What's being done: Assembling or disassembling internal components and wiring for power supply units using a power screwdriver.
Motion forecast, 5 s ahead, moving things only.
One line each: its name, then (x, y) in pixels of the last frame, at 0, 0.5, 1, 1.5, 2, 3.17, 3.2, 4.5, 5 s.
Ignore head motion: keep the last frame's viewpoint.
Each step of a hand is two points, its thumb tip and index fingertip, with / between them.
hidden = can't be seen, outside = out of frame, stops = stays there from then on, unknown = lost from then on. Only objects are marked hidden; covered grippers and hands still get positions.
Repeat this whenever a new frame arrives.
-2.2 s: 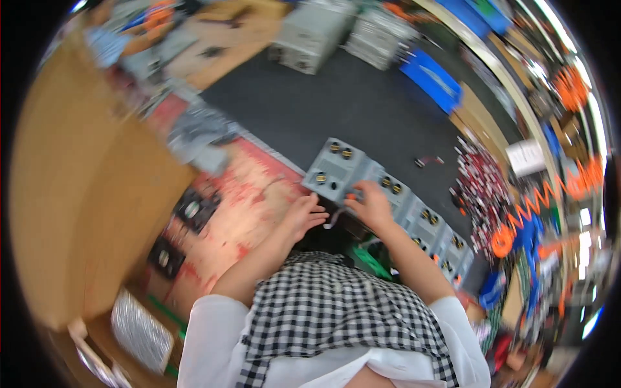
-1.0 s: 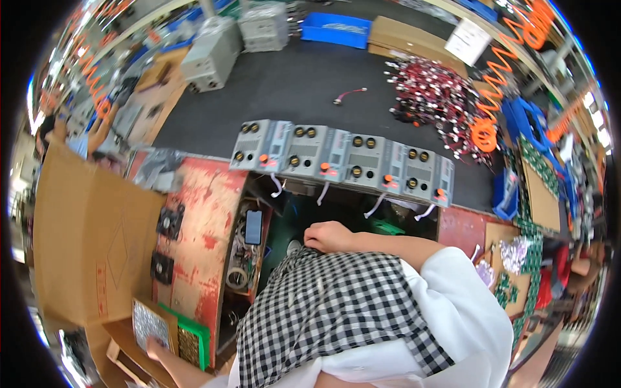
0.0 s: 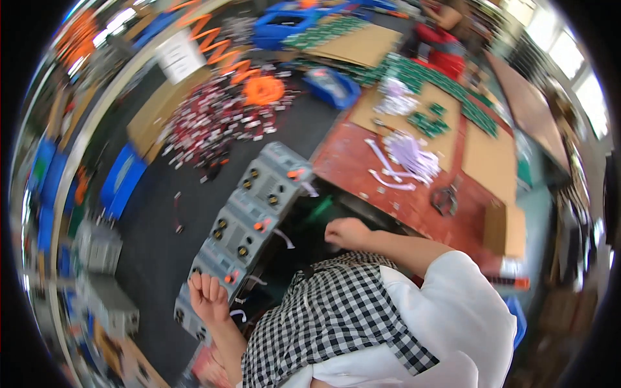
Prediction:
orange and black power screwdriver: (506, 282) (506, 282) (502, 279) (402, 301) (401, 168) (285, 53) (281, 53) (251, 126) (270, 113)
small bunch of red-wired connectors: hidden hidden hidden hidden hidden (236, 130) (232, 126) (175, 217) (175, 222)
left hand: (191, 285)/(199, 297) (302, 219)/(305, 224) (291, 218)/(297, 221) (297, 226)/(303, 225) (290, 221)/(300, 227) (240, 131)/(236, 135) (235, 131)/(232, 135) (207, 195)/(197, 196) (195, 187)/(189, 192)
right hand: (331, 240)/(332, 238) (490, 288)/(489, 295) (503, 270)/(508, 275) (427, 270)/(456, 229) (402, 194)/(404, 139) (389, 140)/(408, 109) (384, 138)/(403, 107) (321, 144)/(331, 97) (346, 138)/(364, 97)

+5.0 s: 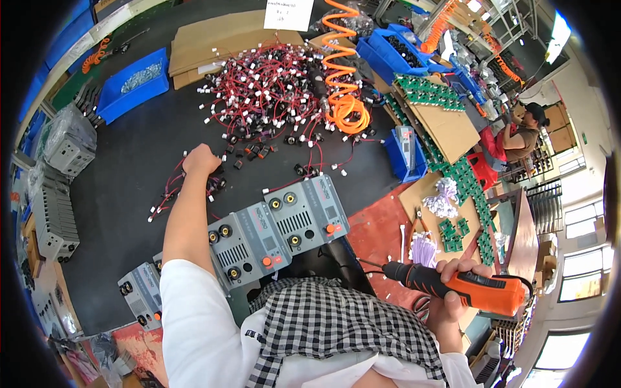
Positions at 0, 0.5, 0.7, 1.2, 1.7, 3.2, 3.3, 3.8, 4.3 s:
orange and black power screwdriver: (454, 285) (447, 274) (450, 270) (414, 230) (376, 208) (411, 233) (421, 239) (431, 244) (418, 241)
round socket connector with red wire: hidden (166, 205) (221, 257) (282, 247) (314, 240) stops
left hand: (219, 158)/(209, 158) (175, 208)/(177, 194) (214, 251)/(222, 232) (314, 247)/(315, 243) (313, 243)/(312, 239) (309, 264)/(312, 260) (317, 264)/(322, 259) (318, 251)/(324, 252) (317, 252)/(321, 252)
right hand: (448, 297)/(477, 267) (444, 287)/(473, 245) (445, 285)/(471, 242) (393, 240)/(419, 204) (354, 221)/(365, 184) (391, 245)/(413, 209) (401, 251)/(425, 216) (416, 256)/(436, 219) (407, 253)/(423, 212)

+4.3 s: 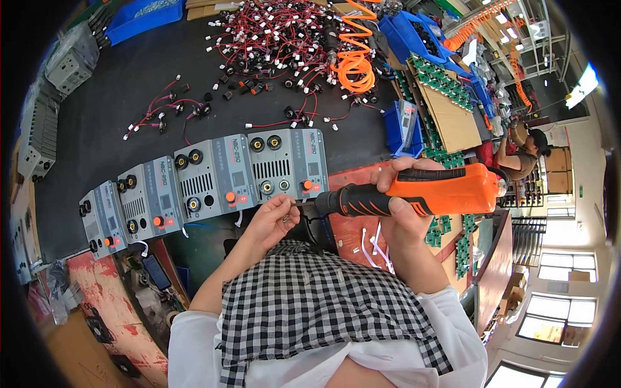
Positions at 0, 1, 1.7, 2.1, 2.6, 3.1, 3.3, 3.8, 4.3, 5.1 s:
orange and black power screwdriver: (408, 194) (345, 165) (396, 192) (407, 249) (322, 259) (313, 248) (341, 274) (383, 260) (337, 173) (227, 153)
round socket connector with red wire: (206, 109) (206, 109) (206, 109) (206, 109) (206, 109) (206, 109) (203, 103) (191, 83) (103, 247) hidden
left hand: (286, 201)/(291, 202) (279, 194)/(286, 191) (273, 203)/(278, 204) (258, 231)/(263, 225) (199, 216)/(208, 218) (202, 149)/(213, 152) (208, 115)/(207, 100) (188, 81)/(189, 82) (96, 245)/(104, 236) (230, 216)/(230, 209)
right hand: (393, 205)/(418, 162) (303, 192)/(309, 149) (365, 199)/(397, 159) (385, 258)/(423, 218) (304, 279)/(354, 212) (294, 263)/(365, 211) (327, 290)/(400, 245) (369, 278)/(432, 228) (329, 193)/(377, 114) (204, 172)/(219, 115)

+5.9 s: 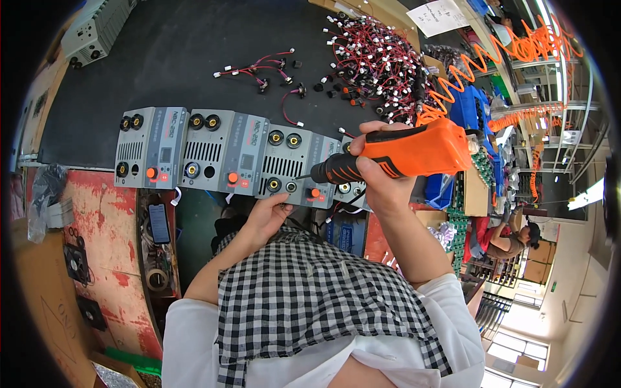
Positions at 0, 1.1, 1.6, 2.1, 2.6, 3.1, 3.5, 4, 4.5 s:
orange and black power screwdriver: (393, 155) (386, 185) (366, 202) (403, 203) (416, 206) (411, 206) (392, 195) (362, 188) (353, 165)
handful of small silver screws: hidden (266, 226) (268, 229) (271, 210) (275, 222) (274, 222) (273, 222) (278, 210) (279, 208)
left hand: (284, 195)/(287, 187) (255, 197)/(282, 205) (242, 195)/(284, 202) (266, 187)/(285, 187) (279, 202)/(285, 213) (276, 200)/(282, 216) (276, 199)/(290, 210) (281, 192)/(287, 189) (281, 190)/(289, 189)
right hand: (358, 165)/(386, 131) (352, 200)/(377, 157) (330, 220)/(355, 180) (377, 210)/(416, 176) (398, 217)/(432, 181) (392, 224)/(420, 180) (352, 205)/(385, 173) (315, 204)/(327, 167) (308, 193)/(323, 152)

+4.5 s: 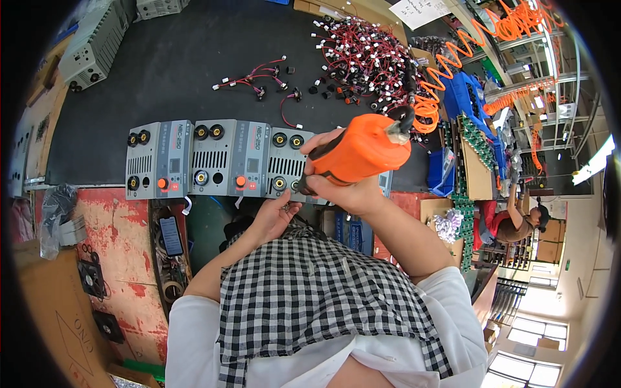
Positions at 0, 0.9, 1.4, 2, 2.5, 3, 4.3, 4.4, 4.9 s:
orange and black power screwdriver: (349, 155) (442, 205) (446, 170) (450, 171) (458, 172) (364, 140) (242, 99) (239, 99) (229, 101)
handful of small silver screws: (286, 209) (276, 186) hidden hidden hidden hidden hidden hidden hidden
round socket connector with red wire: (297, 94) (297, 94) (297, 94) (291, 94) (298, 86) (160, 232) (226, 182) stops
left hand: (287, 191)/(294, 189) (284, 167)/(287, 175) (294, 152)/(297, 162) (300, 98)/(287, 96) (294, 96)/(294, 89) (169, 231)/(166, 224) (219, 188)/(222, 180) stops
right hand: (311, 185)/(320, 146) (435, 214)/(463, 180) (434, 175)/(461, 152) (443, 178)/(466, 161) (458, 181)/(476, 159) (358, 154)/(381, 95) (212, 134)/(215, 90) (209, 136)/(211, 91) (199, 144)/(199, 100)

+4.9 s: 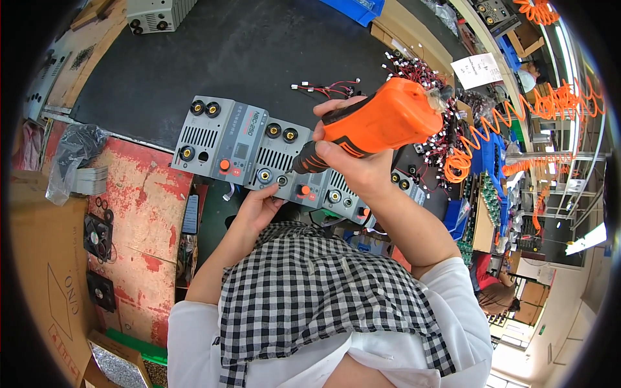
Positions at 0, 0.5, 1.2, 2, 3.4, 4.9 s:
orange and black power screwdriver: (367, 126) (334, 125) (468, 170) (424, 177) (365, 141) (475, 207)
handful of small silver screws: hidden hidden hidden (279, 205) hidden (317, 184)
left hand: (275, 185)/(278, 175) (271, 184)/(276, 177) (254, 205)/(260, 201) (284, 178)/(292, 187) (268, 183)/(280, 188) (328, 165)/(327, 174)
right hand: (322, 150)/(335, 110) (288, 160)/(292, 130) (429, 182)/(451, 138) (395, 187)/(419, 151) (323, 164)/(340, 124) (466, 212)/(489, 193)

